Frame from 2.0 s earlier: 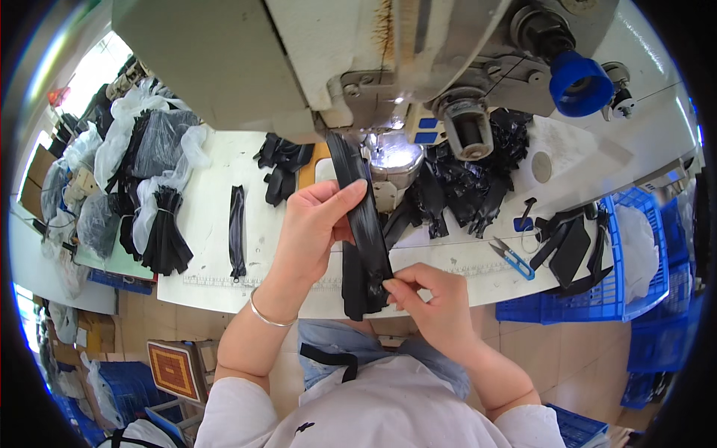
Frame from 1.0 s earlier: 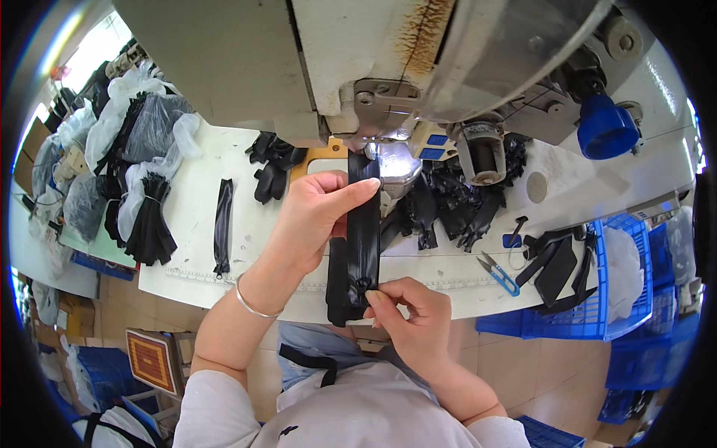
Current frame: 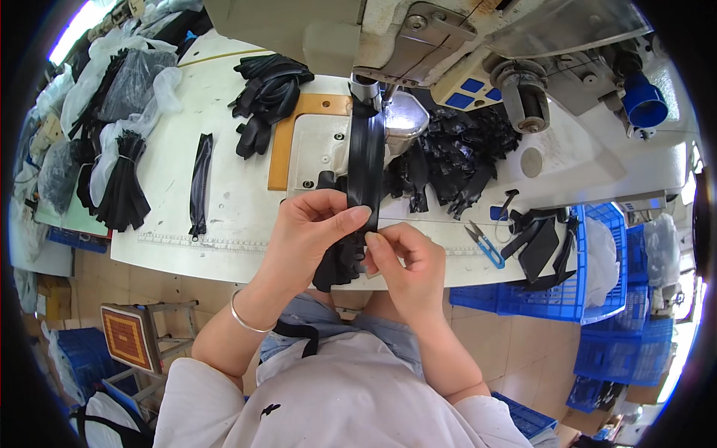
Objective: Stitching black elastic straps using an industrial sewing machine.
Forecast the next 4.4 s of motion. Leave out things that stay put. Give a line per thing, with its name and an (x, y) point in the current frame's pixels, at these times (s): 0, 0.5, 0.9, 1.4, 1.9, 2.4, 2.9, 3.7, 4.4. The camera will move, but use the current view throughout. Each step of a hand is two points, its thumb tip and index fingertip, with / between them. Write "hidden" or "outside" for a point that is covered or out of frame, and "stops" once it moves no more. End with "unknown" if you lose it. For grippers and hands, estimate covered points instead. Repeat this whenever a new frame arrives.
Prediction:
black zipper strip: (365, 174) (367, 165) (368, 149) (369, 133) (362, 117) (271, 99) (205, 131) (196, 184) (196, 184)
black zipper strip: hidden hidden hidden hidden hidden (416, 189) (418, 192) (356, 259) (371, 204)
left hand: (361, 213)/(357, 216) (367, 198)/(367, 197) (369, 165)/(367, 170) (362, 123)/(360, 128) (359, 97)/(360, 101) (269, 118)/(279, 105) (211, 190)/(217, 189) (346, 274)/(342, 281) (342, 265)/(315, 253)
right hand: (372, 238)/(372, 241) (369, 243)/(370, 249) (370, 213)/(372, 220) (381, 153)/(379, 164) (379, 230)/(374, 228) (410, 215)/(424, 193) (419, 236)/(417, 216) (363, 313)/(359, 309) (384, 274)/(395, 239)

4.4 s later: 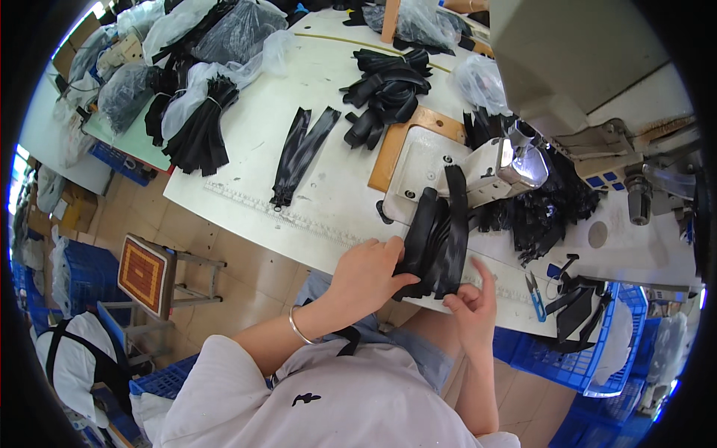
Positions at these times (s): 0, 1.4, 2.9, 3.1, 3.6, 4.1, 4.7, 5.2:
black zipper strip: (455, 230) (430, 213) (473, 214) (473, 211) (474, 202) (472, 202) (482, 189) (490, 169)
left hand: (415, 278)/(394, 259) (438, 240)/(431, 256) (495, 175)/(484, 186) (496, 173)/(484, 185) (475, 224)/(468, 227) (471, 231)/(467, 236) (476, 214)/(475, 216) (490, 155)/(484, 163)
right hand: (447, 298)/(466, 268) (445, 259)/(434, 268) (460, 275)/(458, 277) (459, 272)/(457, 274) (463, 257)/(461, 260) (455, 262)/(454, 267) (467, 250)/(468, 257) (493, 190)/(488, 203)

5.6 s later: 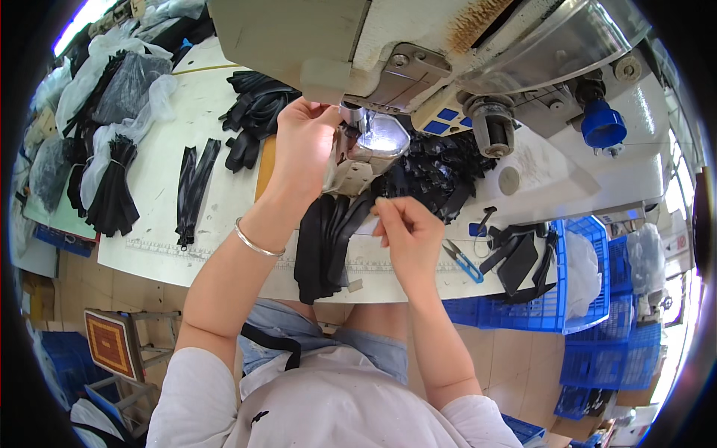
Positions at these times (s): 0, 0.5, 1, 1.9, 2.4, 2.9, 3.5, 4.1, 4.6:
black zipper strip: (345, 129) (256, 121) (187, 193) stops
black zipper strip: hidden hidden (422, 197) (322, 251) (345, 217) (333, 231) (313, 225) (319, 213) (341, 200)
plain black strap: hidden (304, 245) (304, 245) (304, 245) (307, 239) (291, 257) hidden hidden hidden
left hand: (348, 105)/(341, 113) (247, 126)/(250, 135) (256, 224)/(249, 209) (337, 276)/(324, 299) (315, 282)/(290, 264) (295, 268)/(303, 269) (329, 255)/(327, 268) (331, 230)/(331, 242) (339, 170)/(350, 179)
right hand: (381, 203)/(377, 209) (398, 209)/(403, 183) (446, 231)/(457, 212) (355, 339)/(352, 332) (360, 276)/(362, 262) (360, 273)/(359, 268) (344, 263)/(344, 268) (342, 270)/(337, 276) (355, 271)/(357, 267)

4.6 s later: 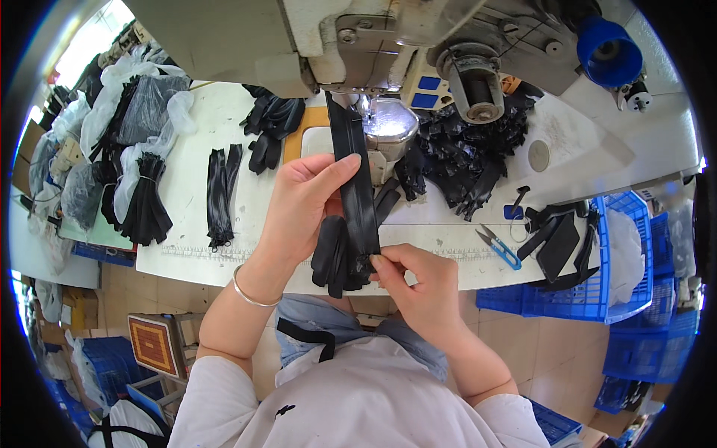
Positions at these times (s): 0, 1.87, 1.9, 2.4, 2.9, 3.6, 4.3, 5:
black zipper strip: (356, 190) (366, 178) (367, 178) (368, 180) (365, 155) (354, 115) (280, 155) (221, 193)
left hand: (350, 160)/(364, 168) (364, 218)/(368, 216) (365, 214)/(370, 210) (359, 214)/(364, 205) (355, 165)/(355, 164) (349, 98)/(353, 91) (280, 192)/(285, 181) (217, 210)/(215, 208)
right hand: (377, 262)/(380, 259) (374, 234)/(376, 235) (375, 234)/(376, 236) (371, 246)/(377, 250) (372, 198)/(376, 207) outside/(543, 422) unknown

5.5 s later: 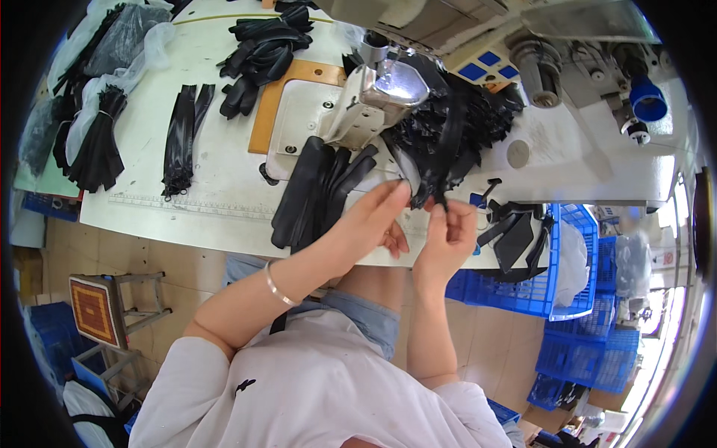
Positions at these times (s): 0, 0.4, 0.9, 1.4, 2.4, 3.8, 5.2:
black zipper strip: (446, 151) (481, 205) (404, 217) (332, 231) (324, 174) (346, 145) (353, 141)
black zipper strip: (403, 166) (398, 171) (376, 172) stops
left hand: (406, 192)/(416, 207) (420, 194)/(398, 180) (401, 250)/(397, 253) (323, 249)/(316, 242) (315, 203)/(319, 214) (351, 108)/(346, 124) (358, 154)/(355, 155)
right hand: (437, 206)/(443, 201) (480, 255)/(485, 253) (377, 287)/(392, 266) (345, 286)/(344, 283) (336, 229)/(337, 229) (353, 228)/(355, 231) (348, 208)/(348, 212)

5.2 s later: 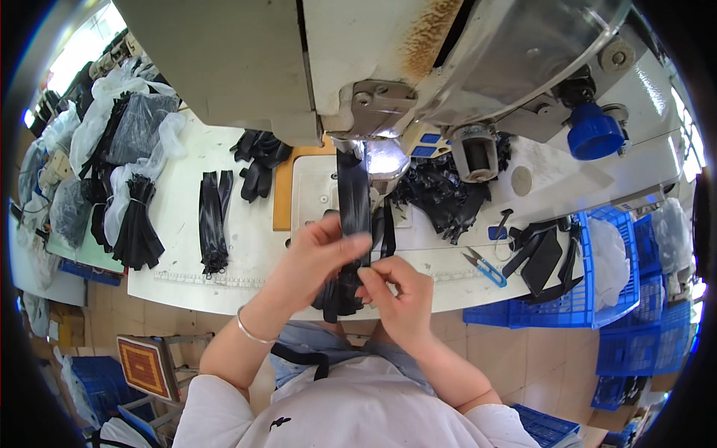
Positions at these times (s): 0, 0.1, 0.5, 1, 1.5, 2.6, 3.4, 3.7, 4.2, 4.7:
black zipper strip: (355, 213) (355, 214) (355, 212) (358, 210) (358, 200) (356, 177) (342, 155) (297, 170) (328, 272) (334, 280)
blue thread snips: (485, 268) (485, 268) (485, 268) (485, 268) (485, 268) (485, 268) (485, 268) (485, 268) (444, 287) (383, 298)
left hand: (360, 226)/(359, 226) (361, 265)/(368, 258) (352, 251)/(350, 255) (358, 221)/(357, 234) (359, 202)/(361, 212) (350, 157)/(347, 163) (332, 119)/(334, 125) (291, 179)/(299, 174) (343, 280)/(348, 276) (348, 287)/(353, 283)
right hand: (363, 272)/(364, 275) (364, 269)/(367, 269) (366, 272)/(367, 275) (364, 279)/(366, 281) (365, 261)/(368, 265) (367, 189)/(367, 199) (410, 245)/(408, 243) (451, 258)/(459, 243) (449, 277)/(439, 271) (381, 305)/(373, 297)

